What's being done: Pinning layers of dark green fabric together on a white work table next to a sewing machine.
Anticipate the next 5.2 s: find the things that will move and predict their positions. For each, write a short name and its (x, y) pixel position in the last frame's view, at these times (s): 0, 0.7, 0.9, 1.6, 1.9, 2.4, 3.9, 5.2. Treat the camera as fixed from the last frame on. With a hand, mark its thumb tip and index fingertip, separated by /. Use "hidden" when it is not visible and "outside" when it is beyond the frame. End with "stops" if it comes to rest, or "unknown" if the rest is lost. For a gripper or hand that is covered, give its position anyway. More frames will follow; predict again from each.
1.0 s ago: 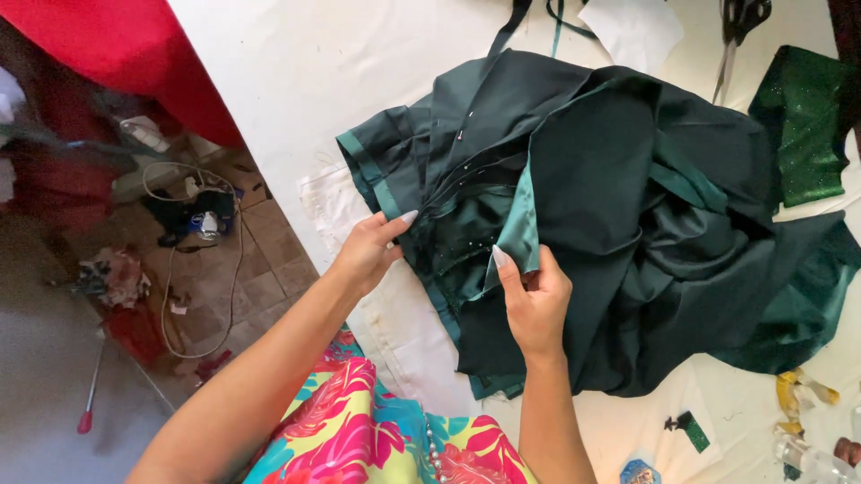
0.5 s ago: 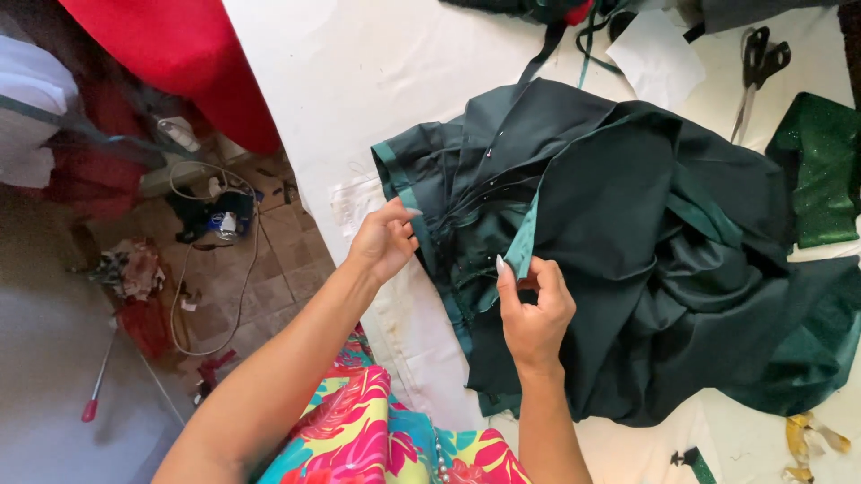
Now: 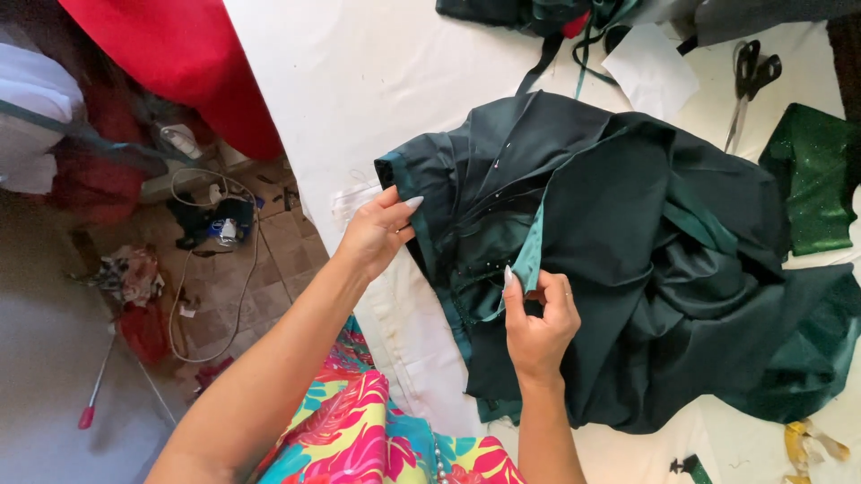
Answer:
left hand: (418, 205)/(418, 180) (407, 184)/(409, 183) (412, 203)/(413, 202) (439, 260)/(441, 262) (440, 258)/(444, 264) (436, 256)/(445, 262) (438, 255)/(444, 265) (434, 262)/(440, 261)
right hand: (513, 276)/(525, 281) (514, 274)/(526, 278) (515, 275)/(526, 279) (483, 255)/(487, 255) (465, 241)/(466, 241) (475, 225)/(482, 233) (473, 304)/(482, 293) (478, 304)/(485, 277)

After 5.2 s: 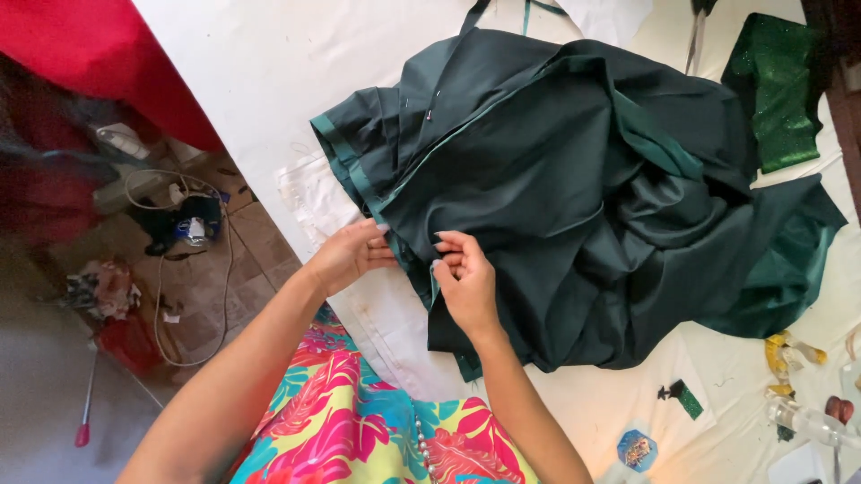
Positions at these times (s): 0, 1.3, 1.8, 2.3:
dark green satin garment: (565, 202) (565, 201) (568, 202) (579, 218)
left hand: (388, 226)/(395, 225) (412, 231)/(400, 231) (393, 197)/(408, 225) (430, 237)/(419, 242)
right hand: (439, 263)/(443, 234) (432, 245)/(433, 236) (425, 258)/(424, 236) (527, 357)/(527, 372)

